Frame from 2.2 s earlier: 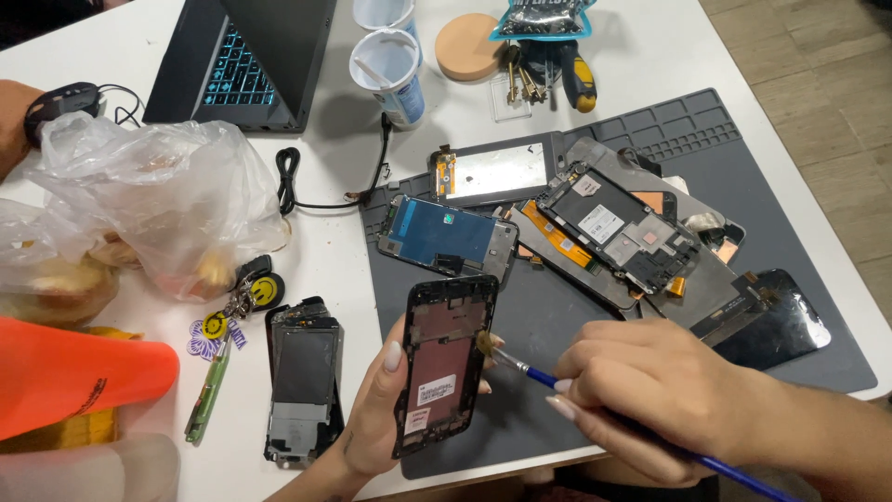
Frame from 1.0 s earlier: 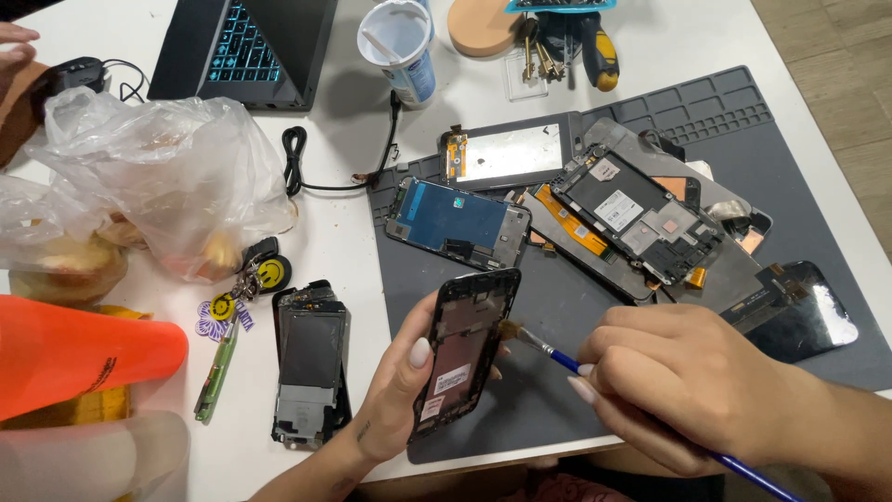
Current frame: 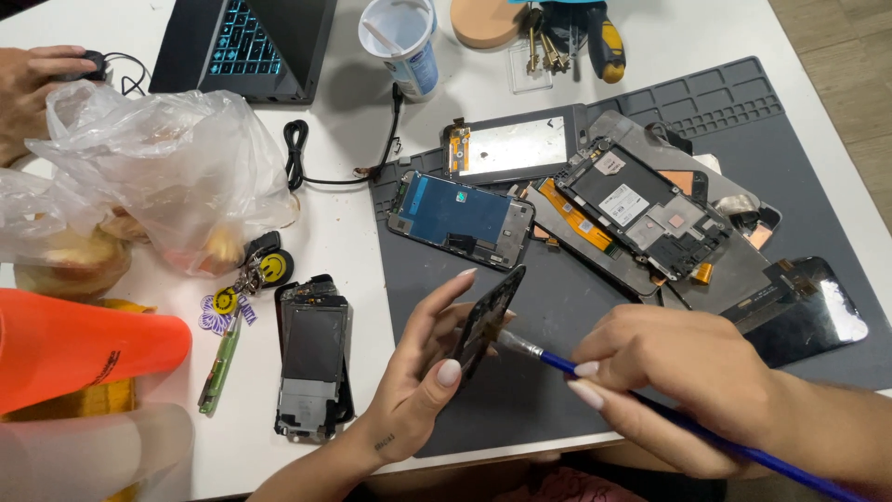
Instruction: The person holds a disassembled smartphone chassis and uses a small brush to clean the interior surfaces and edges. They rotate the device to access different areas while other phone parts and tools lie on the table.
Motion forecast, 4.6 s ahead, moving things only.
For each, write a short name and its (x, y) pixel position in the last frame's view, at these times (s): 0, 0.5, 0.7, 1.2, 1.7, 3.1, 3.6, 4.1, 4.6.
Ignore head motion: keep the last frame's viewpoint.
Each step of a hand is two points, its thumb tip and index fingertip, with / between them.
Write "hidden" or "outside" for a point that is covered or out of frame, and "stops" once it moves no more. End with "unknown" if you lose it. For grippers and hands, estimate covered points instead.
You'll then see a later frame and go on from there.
black smartphone chassis with white stickers: (481, 335) (479, 343) (486, 349) (476, 344) (481, 347) (476, 359) stops
small blue-handled brush: (661, 410) (666, 412) (679, 427) (676, 411) (673, 426) (636, 419) (661, 391) (663, 386) (657, 400)
right hand: (592, 389)/(593, 395) (583, 388)/(591, 390) (595, 417)/(588, 413) (587, 369)/(607, 380) (597, 413)/(585, 408) (568, 417)/(575, 410) (604, 378)/(596, 363) (610, 372)/(607, 358) (597, 389)/(592, 381)

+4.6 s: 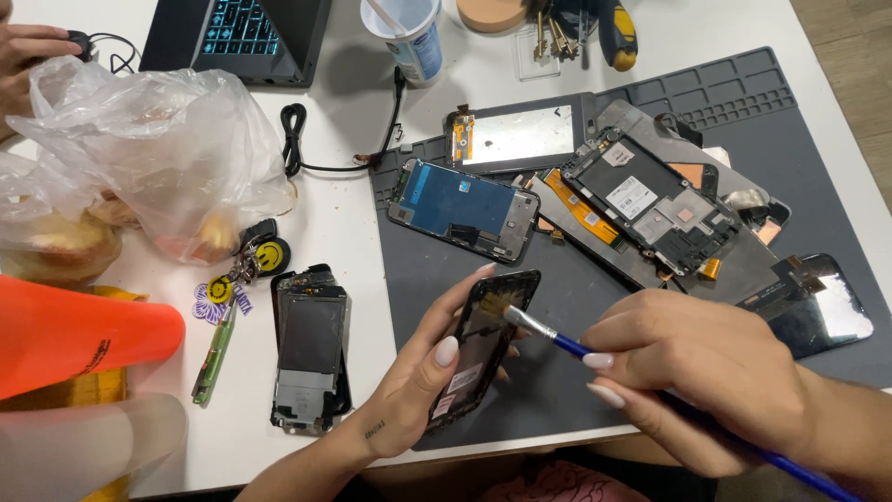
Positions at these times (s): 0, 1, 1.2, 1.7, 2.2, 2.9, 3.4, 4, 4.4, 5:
black smartphone chassis with white stickers: (479, 349) (483, 347) (474, 344) (483, 348) (473, 349) (476, 346) (468, 346) (463, 341) (469, 343) (480, 342)
small blue-handled brush: (669, 400) (681, 389) (668, 383) (687, 388) (684, 387) (684, 387) (686, 374) (674, 378) (647, 415) (627, 444)
left hand: (451, 343)/(488, 270) (459, 348)/(475, 259) (441, 329)/(476, 258) (458, 339)/(483, 263) (441, 328)/(481, 267) (442, 335)/(480, 264) (431, 335)/(472, 261) (424, 328)/(466, 259) (435, 331)/(477, 261) (447, 339)/(484, 263)
right hand: (606, 388)/(601, 379) (612, 374)/(614, 353) (597, 353)/(615, 351) (619, 369)/(616, 360) (618, 361)/(633, 364) (622, 363)/(629, 365) (624, 345)/(635, 348) (606, 374)/(610, 373) (585, 405)/(585, 397) (557, 443)/(563, 432)

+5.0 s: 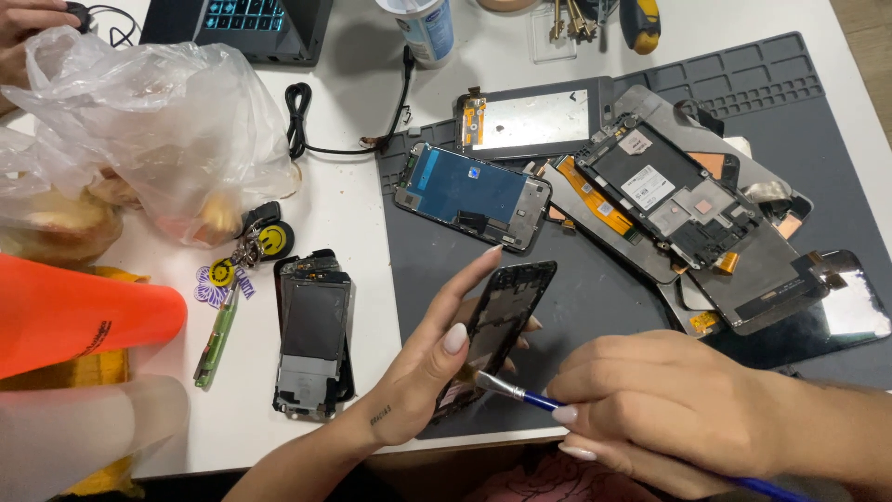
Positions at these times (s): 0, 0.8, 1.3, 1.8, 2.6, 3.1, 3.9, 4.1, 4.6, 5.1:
black smartphone chassis with white stickers: (492, 335) (470, 325) (464, 312) (451, 305) (453, 305) (459, 314) (457, 313) (460, 314) (481, 325) (480, 321)
small blue-handled brush: (645, 445) (570, 480) (575, 471) (589, 450) (601, 389) (632, 370) (609, 393) (594, 437) (586, 443) (581, 441)
left hand: (459, 331)/(496, 252) (422, 301)/(488, 256) (415, 296)/(484, 255) (406, 284)/(474, 268) (398, 272)/(494, 280) (409, 294)/(476, 275) (409, 292)/(475, 279) (417, 291)/(484, 280) (439, 306)/(499, 278) (440, 300)/(499, 278)
right hand: (572, 441)/(577, 429) (509, 487)/(513, 464) (518, 487)/(522, 460) (532, 438)/(552, 434) (560, 376)/(568, 377) (580, 356)/(585, 362) (558, 404)/(554, 393) (543, 431)/(553, 432) (523, 447)/(536, 435) (520, 445)/(518, 430)

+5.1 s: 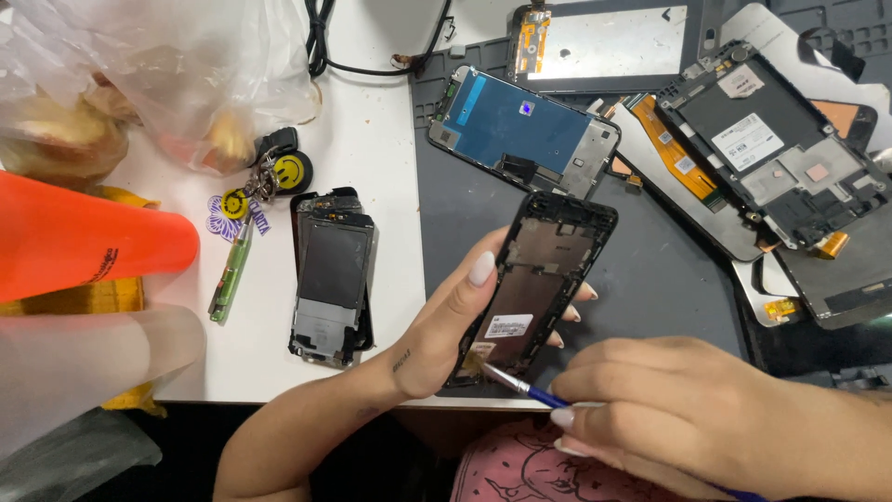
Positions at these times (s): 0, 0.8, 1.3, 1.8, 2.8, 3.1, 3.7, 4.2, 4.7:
black smartphone chassis with white stickers: (531, 290) (548, 278) (544, 277) (530, 272) (518, 278) (519, 279) (525, 288) stops
small blue-handled brush: (648, 446) (656, 434) (659, 424) (710, 389) (691, 414) (707, 386) (707, 399) (719, 403) (730, 375)
left hand: (489, 265)/(554, 238) (517, 306)/(546, 221) (514, 313)/(535, 218) (482, 301)/(528, 214) (470, 264)/(530, 226) (472, 261)/(531, 231) (479, 272)/(541, 236) (496, 275)/(549, 244) (484, 273)/(544, 239)
right hand: (571, 440)/(569, 423) (595, 421)/(586, 407) (583, 396)/(601, 394) (599, 376)/(602, 387) (613, 407)/(609, 384) (638, 349)/(647, 343) (639, 382)/(631, 358) (644, 368)/(661, 362) (673, 334)/(700, 362)

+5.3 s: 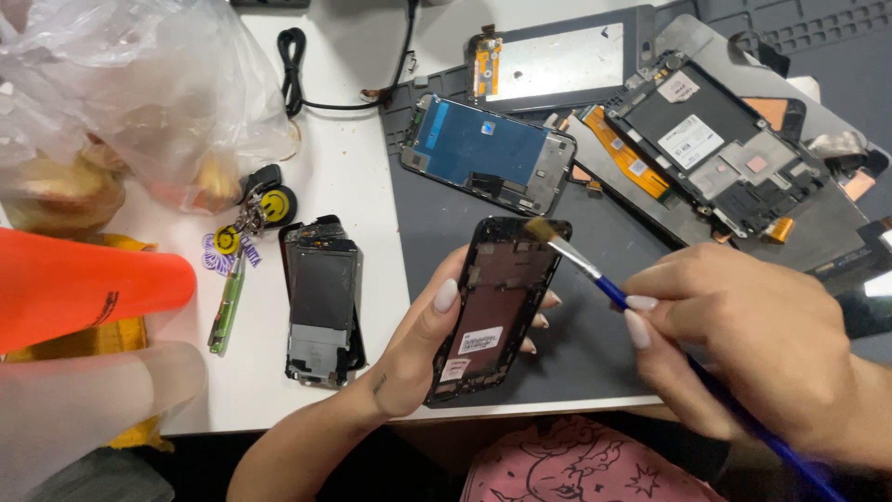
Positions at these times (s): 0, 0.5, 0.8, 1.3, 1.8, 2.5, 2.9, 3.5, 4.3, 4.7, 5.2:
black smartphone chassis with white stickers: (496, 310) (436, 264) (438, 261) (434, 262) (424, 264) (451, 249) (509, 286) (516, 316) (494, 263) (514, 280) (494, 243)
small blue-handled brush: (693, 365) (640, 383) (646, 389) (593, 429) (601, 422) (688, 346) (709, 367) (765, 274) (723, 363) (683, 391) (718, 414)
left hand: (452, 291)/(517, 257) (377, 236)/(475, 230) (376, 234)/(481, 231) (372, 247)/(465, 211) (364, 260)/(443, 214) (435, 317)/(428, 209) (547, 339)/(450, 261) (432, 294)/(560, 314) (444, 261)/(528, 258) (455, 270)/(544, 278) (466, 300)/(488, 218)
right hand: (636, 323)/(635, 336) (589, 382)/(564, 353) (592, 381)/(569, 374) (545, 424)/(529, 418) (545, 406)/(543, 402) (618, 331)/(573, 327) (573, 323)/(556, 322) (601, 275)/(590, 301) (662, 336)/(675, 320) (593, 395)/(593, 389) (642, 410)/(641, 403)

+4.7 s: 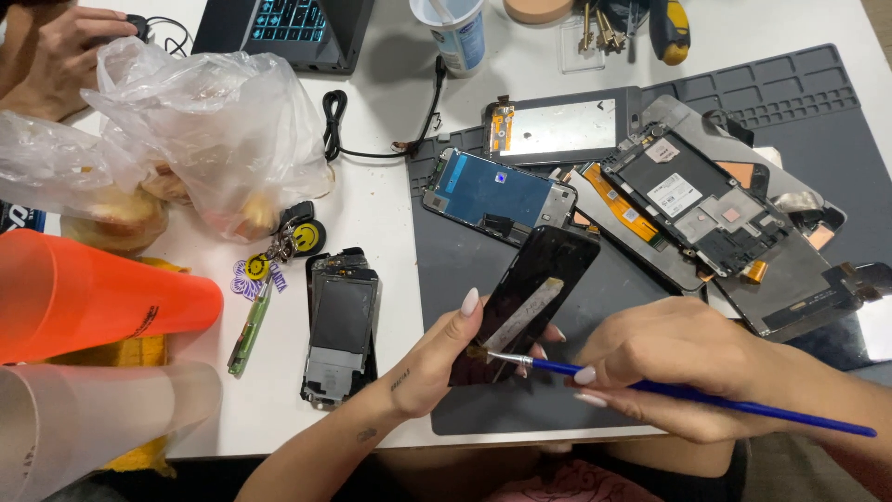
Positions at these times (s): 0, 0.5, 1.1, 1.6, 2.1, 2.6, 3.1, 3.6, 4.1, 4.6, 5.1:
black smartphone chassis with white stickers: (525, 307) (511, 270) (500, 264) (508, 267) (511, 267) (520, 279) (517, 301) (522, 359) (523, 365) (526, 368) (498, 357)
small blue-handled brush: (669, 390) (697, 405) (733, 349) (696, 371) (667, 404) (664, 419) (810, 426) (828, 385) (865, 408) (846, 389) (844, 321)
left hand: (476, 294)/(551, 308) (488, 314)/(505, 251) (488, 307)/(496, 245) (493, 314)/(500, 252) (484, 311)/(503, 253) (492, 330)/(515, 261) (520, 382)/(514, 256) (504, 410)/(523, 289) (505, 402)/(530, 298) (507, 407)/(532, 304) (495, 423)/(523, 303)
right hand: (595, 395)/(595, 391) (636, 404)/(635, 399) (677, 325)/(682, 318) (654, 355)/(629, 320) (606, 391)/(607, 378) (604, 416)/(611, 408) (790, 442)/(775, 432) (773, 390)/(808, 405) (857, 421)/(845, 418) (818, 391)/(842, 411) (783, 298)/(803, 341)

